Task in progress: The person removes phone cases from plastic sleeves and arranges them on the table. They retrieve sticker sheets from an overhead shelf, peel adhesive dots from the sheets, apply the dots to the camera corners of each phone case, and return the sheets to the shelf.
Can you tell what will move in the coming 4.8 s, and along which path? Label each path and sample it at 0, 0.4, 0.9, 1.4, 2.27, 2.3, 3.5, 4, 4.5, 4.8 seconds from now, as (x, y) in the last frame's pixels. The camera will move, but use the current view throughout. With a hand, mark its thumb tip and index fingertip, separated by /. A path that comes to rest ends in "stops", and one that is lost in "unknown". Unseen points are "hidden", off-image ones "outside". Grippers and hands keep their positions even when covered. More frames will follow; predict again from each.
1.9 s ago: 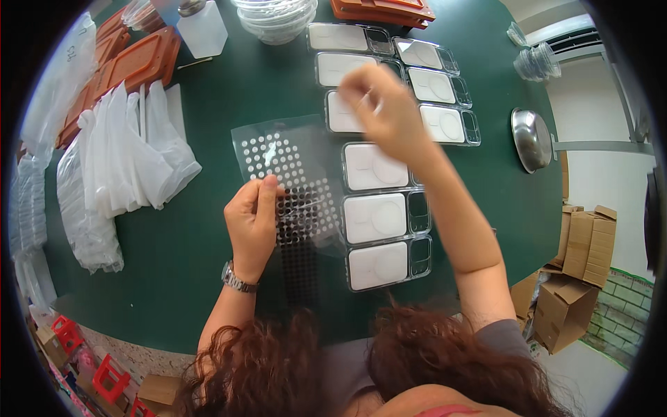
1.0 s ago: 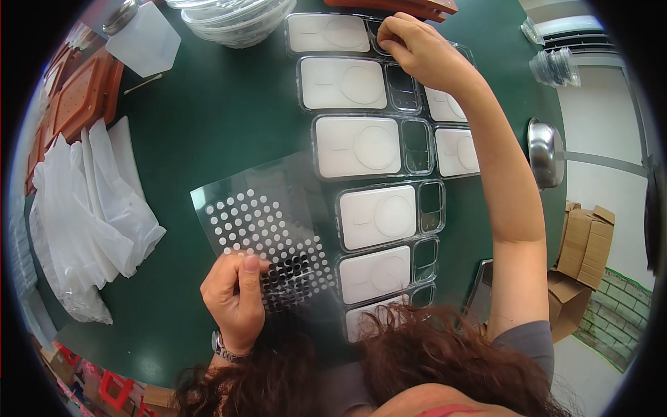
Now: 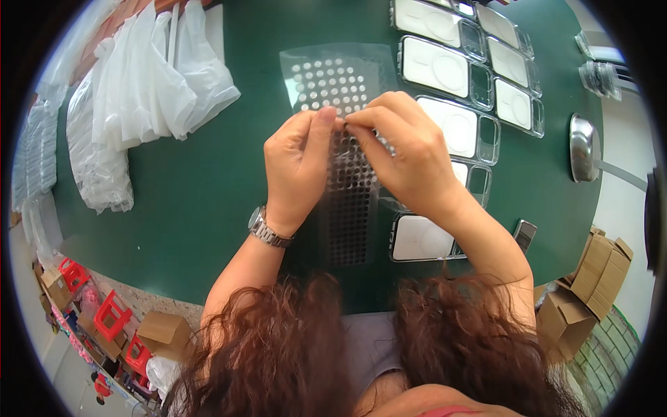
clear sheet of white dot stickers: (337, 96) (338, 111) (337, 112) (341, 116) (335, 96) (335, 95) (339, 112) (342, 101) (343, 101) (340, 96)
clear strip of black dot stickers: (349, 172) (348, 167) (348, 159) (347, 163) (343, 191) (342, 188) (347, 171) (351, 178) (348, 185) (345, 180)
left hand: (325, 111)/(335, 128) (318, 120)/(327, 137) (314, 121)/(322, 142) (315, 120)/(326, 141) (329, 111)/(324, 138) (329, 111)/(324, 137) (315, 114)/(322, 137) (335, 113)/(342, 130) (331, 113)/(341, 123) (321, 116)/(328, 117)
right hand: (358, 130)/(358, 126) (379, 107)/(383, 101) (475, 49)/(474, 50) (477, 46)/(478, 47) (351, 139)/(352, 137) (349, 138)/(352, 138) (482, 89)/(480, 87) (375, 134)/(376, 126) (363, 137)/(366, 135) (368, 133)/(374, 128)

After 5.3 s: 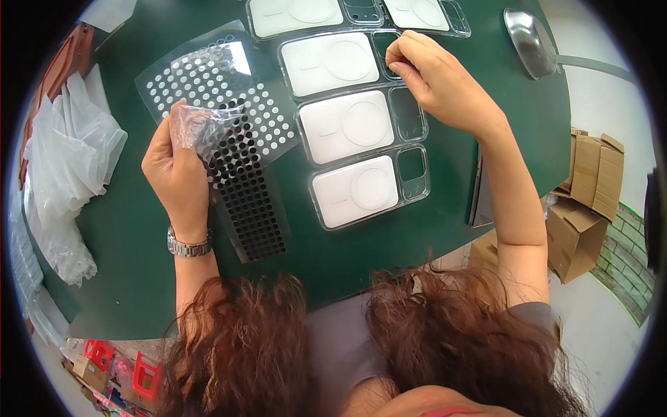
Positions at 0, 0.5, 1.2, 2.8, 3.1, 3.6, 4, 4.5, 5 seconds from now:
clear strip of black dot stickers: (235, 162) (234, 160) (237, 166) (235, 165) (235, 170) (243, 159) (253, 160) (251, 164) (238, 159)
left hand: (186, 118)/(187, 102) (180, 110)/(204, 111) (191, 102)/(216, 118) (175, 102)/(196, 102) (176, 101)/(197, 102) (186, 101)/(218, 109) (215, 103)/(226, 104) (212, 104)/(219, 98) (195, 100)/(205, 91)
right hand: (403, 65)/(399, 61) (403, 67)/(408, 66) (223, 96)/(220, 112) (419, 137)/(418, 132) (423, 78)/(415, 75) (241, 100)/(236, 91) (239, 100)/(236, 93) (234, 92)/(231, 82) (424, 196)/(425, 190)

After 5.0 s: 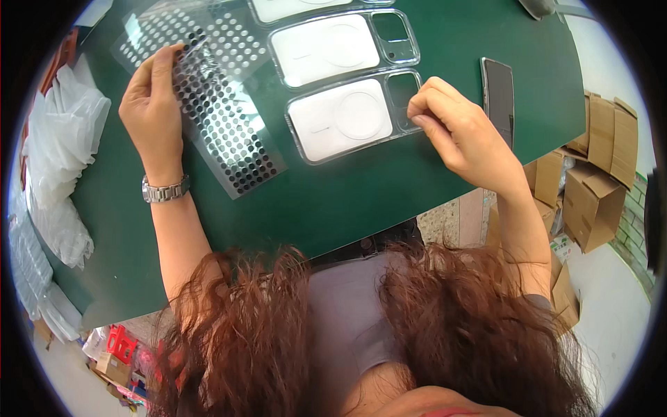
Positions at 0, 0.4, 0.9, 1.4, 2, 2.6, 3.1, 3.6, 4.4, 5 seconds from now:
clear sheet of white dot stickers: (193, 36) (195, 32) (197, 31) (163, 34) (173, 26) (188, 36) (185, 42) (181, 37) (168, 31) (186, 45)
clear strip of black dot stickers: (214, 102) (215, 106) (220, 98) (203, 92) (207, 86) (211, 84) (207, 82) (206, 87) (198, 99) (197, 95)
left hand: (164, 51)/(177, 44) (163, 52)/(175, 45) (169, 44)/(188, 53) (171, 49)/(194, 46) (181, 51)/(194, 40) (177, 71)/(191, 64) (176, 75)/(188, 68) (171, 62)/(188, 57) (185, 62)/(189, 44) (154, 84)/(174, 75)
right hand: (423, 118)/(423, 111) (417, 126)/(417, 121) outside (205, 28)/(199, 26) (207, 27)/(202, 27) unknown

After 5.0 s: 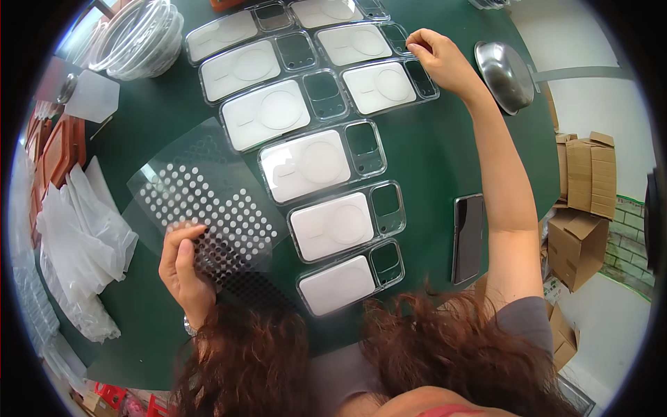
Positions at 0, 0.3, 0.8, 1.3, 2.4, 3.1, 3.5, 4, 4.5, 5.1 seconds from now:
clear sheet of white dot stickers: (206, 203) (206, 203) (210, 202) (201, 205) (208, 200) (159, 201) (94, 317) (270, 278) (308, 323) (316, 317)
clear strip of black dot stickers: (227, 263) (224, 260) (226, 264) (235, 267) (230, 258) (219, 248) stops
left hand: (185, 241)/(200, 232) (179, 248)/(191, 241) (180, 244)/(194, 241) (191, 223)/(211, 221) (170, 230)/(192, 226) (128, 251)/(143, 216) (96, 350)/(72, 336) (263, 294)/(215, 249) (281, 303)/(281, 266) (285, 300)/(293, 301)
right hand: (411, 45)/(410, 46) (403, 45)/(404, 46) (413, 28)/(413, 31) (227, 228)/(228, 225) (435, 88)/(433, 87) (423, 90)/(430, 89) (417, 82)/(423, 84) (338, 292)/(331, 299) (311, 304)/(298, 304) (356, 270)/(353, 243)

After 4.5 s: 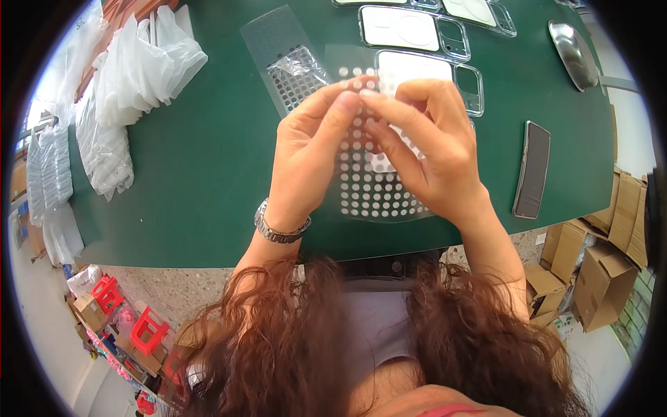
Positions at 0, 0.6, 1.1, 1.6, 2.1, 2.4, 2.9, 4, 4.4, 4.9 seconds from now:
clear sheet of white dot stickers: (370, 146) (381, 145) (388, 151) (390, 154) (390, 156) (384, 156) (388, 159) (387, 168) (389, 164) (393, 159)
left hand: (351, 100)/(361, 75) (353, 108)/(362, 112) (357, 109)/(380, 104) (385, 129)/(381, 102) (377, 128)/(376, 105) (363, 121)/(367, 102) (371, 120)/(369, 105) (385, 131)/(381, 98) (376, 124)/(375, 97) (375, 120)/(378, 106)
right hand: (381, 125)/(373, 98) (435, 111)/(437, 77) (437, 121)/(432, 104) (421, 122)/(417, 114) (450, 131)/(454, 128) (479, 155)/(481, 151) (474, 166)/(477, 161) (413, 131)/(409, 119) (413, 132)/(414, 123) (481, 102)/(481, 100)

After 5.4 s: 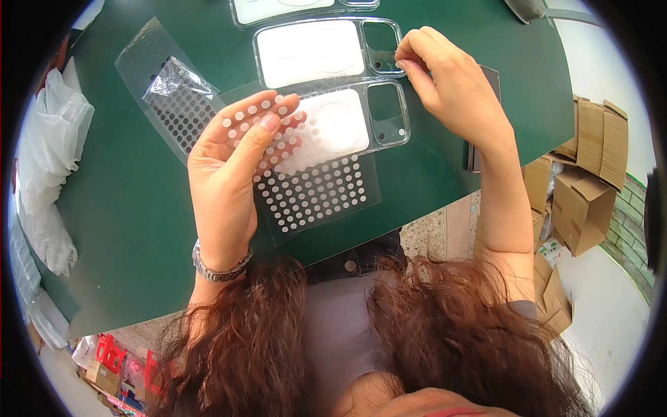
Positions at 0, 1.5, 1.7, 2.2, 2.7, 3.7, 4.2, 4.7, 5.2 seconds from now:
clear sheet of white dot stickers: (304, 154) (285, 146) (290, 138) (289, 133) (290, 132) (276, 150) (279, 138) (267, 133) (269, 131)
left hand: (267, 116)/(273, 95) (256, 116)/(256, 95) (260, 120)/(261, 97) (264, 127)/(261, 99) (263, 126)/(261, 100) (230, 101)/(257, 93) (232, 104)/(258, 93) (230, 118)/(252, 107) (225, 118)/(254, 110)
right hand: (408, 58)/(413, 56) (329, 58)/(322, 48) outside outside outside (277, 88)/(258, 80) (276, 84)/(263, 75) (261, 97)/(255, 79) outside

